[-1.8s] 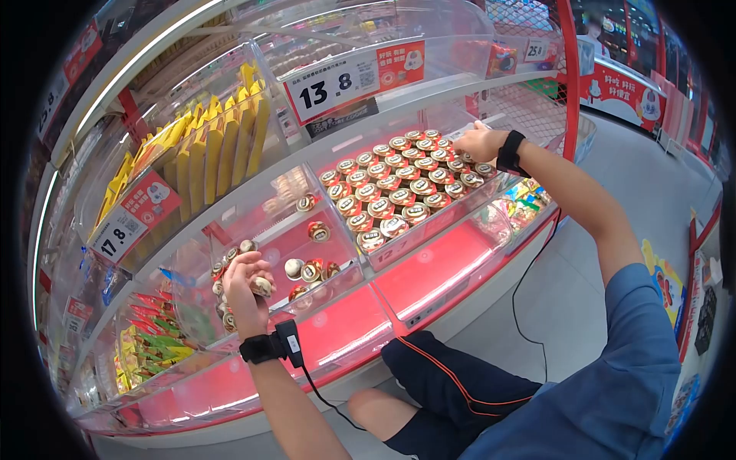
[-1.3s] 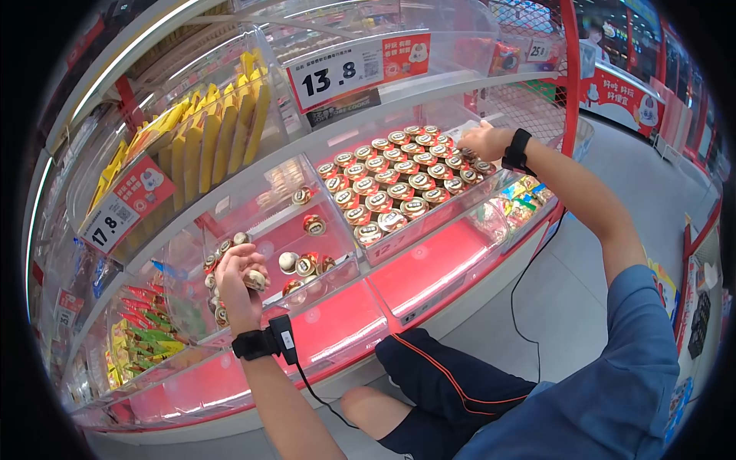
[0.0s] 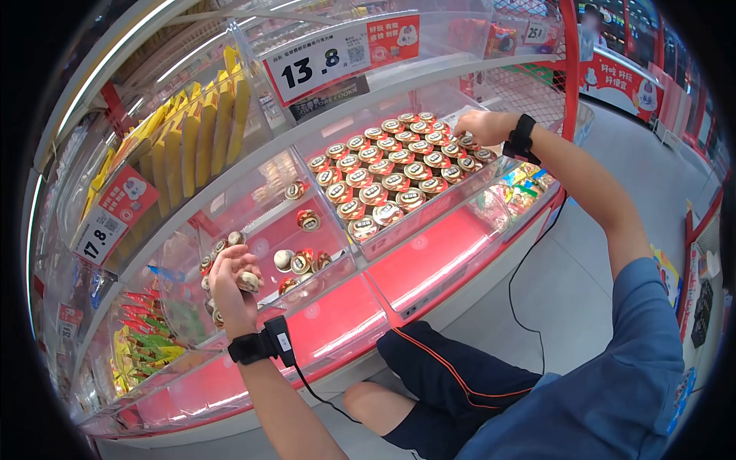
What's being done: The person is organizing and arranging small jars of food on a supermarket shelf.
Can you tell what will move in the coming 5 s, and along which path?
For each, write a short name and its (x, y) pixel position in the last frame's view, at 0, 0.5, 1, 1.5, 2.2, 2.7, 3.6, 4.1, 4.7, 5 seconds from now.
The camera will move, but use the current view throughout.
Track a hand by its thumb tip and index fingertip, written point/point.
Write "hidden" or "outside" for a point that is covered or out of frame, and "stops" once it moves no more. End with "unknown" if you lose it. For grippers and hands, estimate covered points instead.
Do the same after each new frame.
small red cup with gold lid: (247, 282) (249, 278) (240, 268) (466, 145) (462, 109) (447, 119) (446, 129) (442, 126) hidden hidden
small red cup with gold lid: (289, 286) (289, 286) hidden hidden (298, 275) (298, 273) (294, 269) (290, 274) (278, 265) (270, 259)
left hand: (230, 255)/(242, 247) (225, 250)/(243, 248) (206, 250)/(238, 239) (317, 279)/(305, 249) (304, 286)/(290, 266) (303, 284)/(290, 267) (306, 282)/(292, 267) (298, 290)/(287, 282) (300, 237)/(293, 236) (297, 257)/(281, 247)
right hand: (476, 137)/(456, 135) (374, 218)/(354, 213) (258, 272)/(243, 264) (467, 148)/(463, 125) (462, 112)/(453, 107) (448, 118)/(438, 110) (450, 128)/(444, 125) (441, 136)/(428, 127) (266, 314)/(238, 291) (262, 315)/(232, 291)

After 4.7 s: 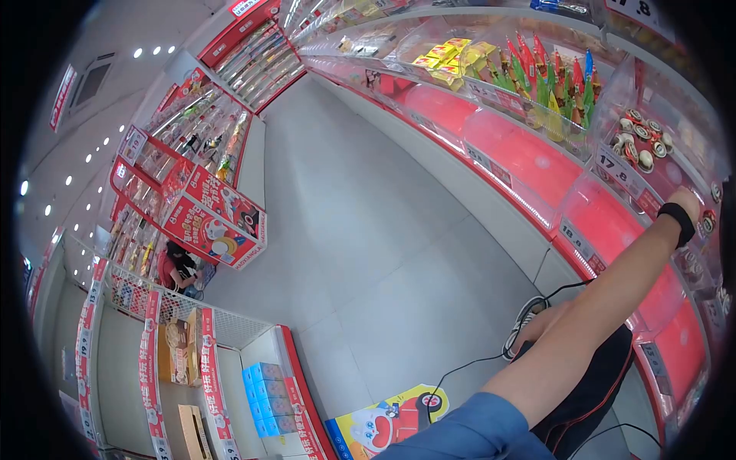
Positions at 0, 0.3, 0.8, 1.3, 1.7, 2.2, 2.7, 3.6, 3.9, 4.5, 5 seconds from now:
small red cup with gold lid: (688, 211) (695, 205) (708, 194) (706, 179) hidden hidden hidden hidden hidden hidden hidden
small red cup with gold lid: hidden hidden (705, 216) (706, 207) (697, 195) (694, 194) (693, 196) (693, 197) (695, 199) (698, 197) (701, 186)
left hand: (689, 214)/(685, 204) (690, 225)/(689, 202) (711, 209)/(712, 190) (711, 186)/(710, 169) (704, 182)/(703, 168) (702, 182)/(701, 173) (702, 184)/(701, 176) (703, 185)/(702, 179) (705, 190)/(704, 185) (707, 186)/(707, 178) (706, 162)/(707, 163)

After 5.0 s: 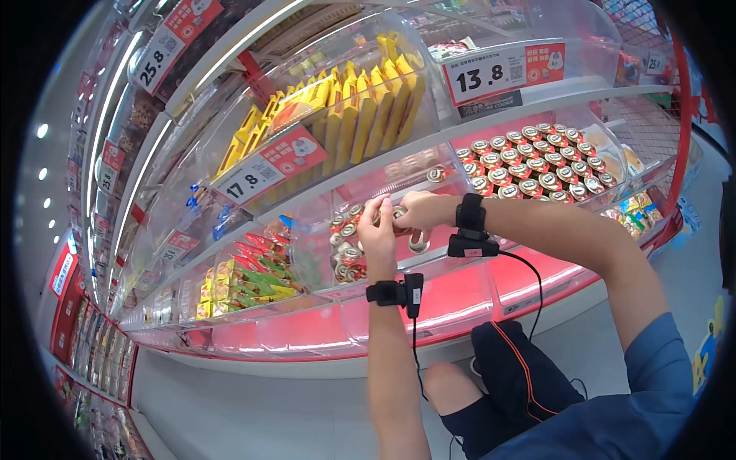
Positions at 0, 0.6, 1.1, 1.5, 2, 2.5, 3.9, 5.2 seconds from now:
small red cup with gold lid: (400, 217) (439, 206) (567, 125) (558, 120) (562, 120) (558, 125) (547, 127) (545, 125)
small red cup with gold lid: (377, 215) (384, 215) (389, 216) (391, 216) (392, 216) stops
left hand: (386, 201)/(391, 196) (387, 205)/(382, 194) (393, 210)/(392, 199) (396, 208)/(395, 199) (397, 209)/(399, 201) (401, 212)/(403, 204) stops
right hand: (394, 227)/(402, 229) (438, 205)/(437, 200) (571, 115)/(563, 122) (551, 107)/(550, 115) (550, 106)/(552, 109) (550, 119)/(554, 114) (546, 131)/(544, 119) (541, 132)/(546, 124)

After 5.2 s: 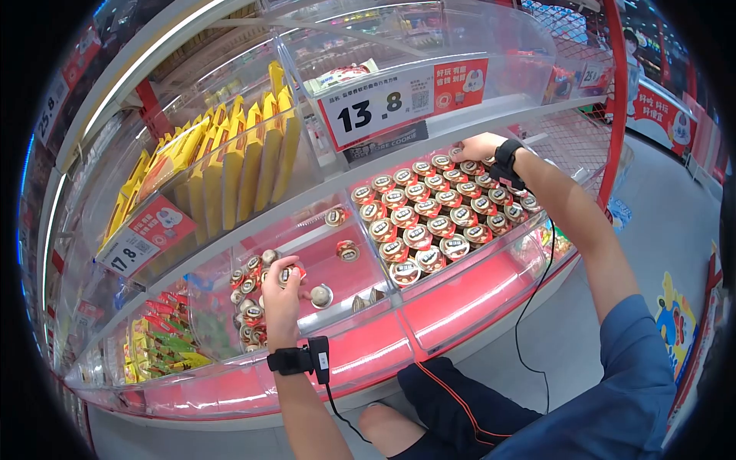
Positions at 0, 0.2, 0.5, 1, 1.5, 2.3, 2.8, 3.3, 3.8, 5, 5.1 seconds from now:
small red cup with gold lid: (291, 276) (290, 275) (289, 269) (295, 263) (294, 264) (348, 238) (379, 184) (376, 188) (376, 187) hidden hidden
left hand: (296, 271)/(299, 261) (296, 269)/(298, 259) (300, 269)/(283, 255) (304, 268)/(301, 270) (276, 256)/(288, 260) (281, 281)/(279, 281) (287, 333)/(262, 304) (288, 332)/(271, 313) (285, 331)/(276, 323) (271, 310)/(271, 307) (266, 309)/(268, 307)
right hand: (452, 159)/(459, 149) (451, 159)/(457, 147) (450, 145)/(448, 130) (436, 220)/(423, 198) (312, 281)/(309, 256) (353, 243)/(350, 241) (375, 174)/(379, 185) (366, 175)/(374, 180) (374, 174)/(380, 176) (288, 311)/(285, 302) (280, 313)/(276, 305)

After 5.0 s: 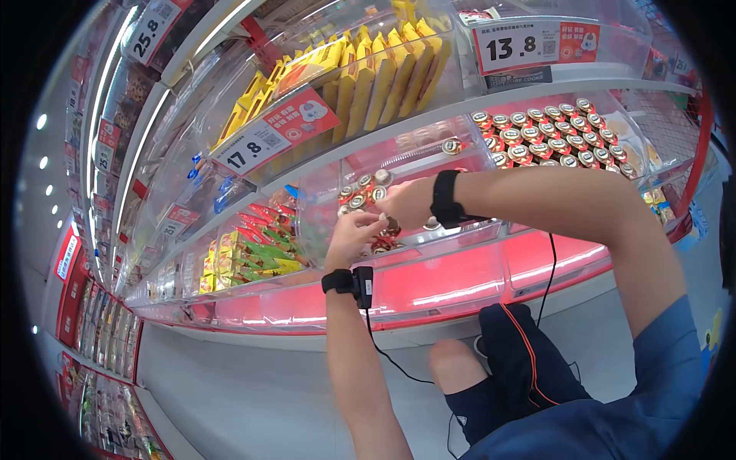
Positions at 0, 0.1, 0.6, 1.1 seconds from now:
small red cup with gold lid: (389, 225) (381, 223) (449, 179) (540, 139)
small red cup with gold lid: (382, 244) (384, 242) (397, 229) (400, 234)
left hand: (384, 221)/(382, 220) (380, 219)/(380, 219) (399, 246)/(393, 220) (397, 245)/(384, 240)
right hand: (403, 222)/(400, 215) (392, 226)/(387, 219) (438, 161)/(435, 193) (533, 106)/(531, 146)

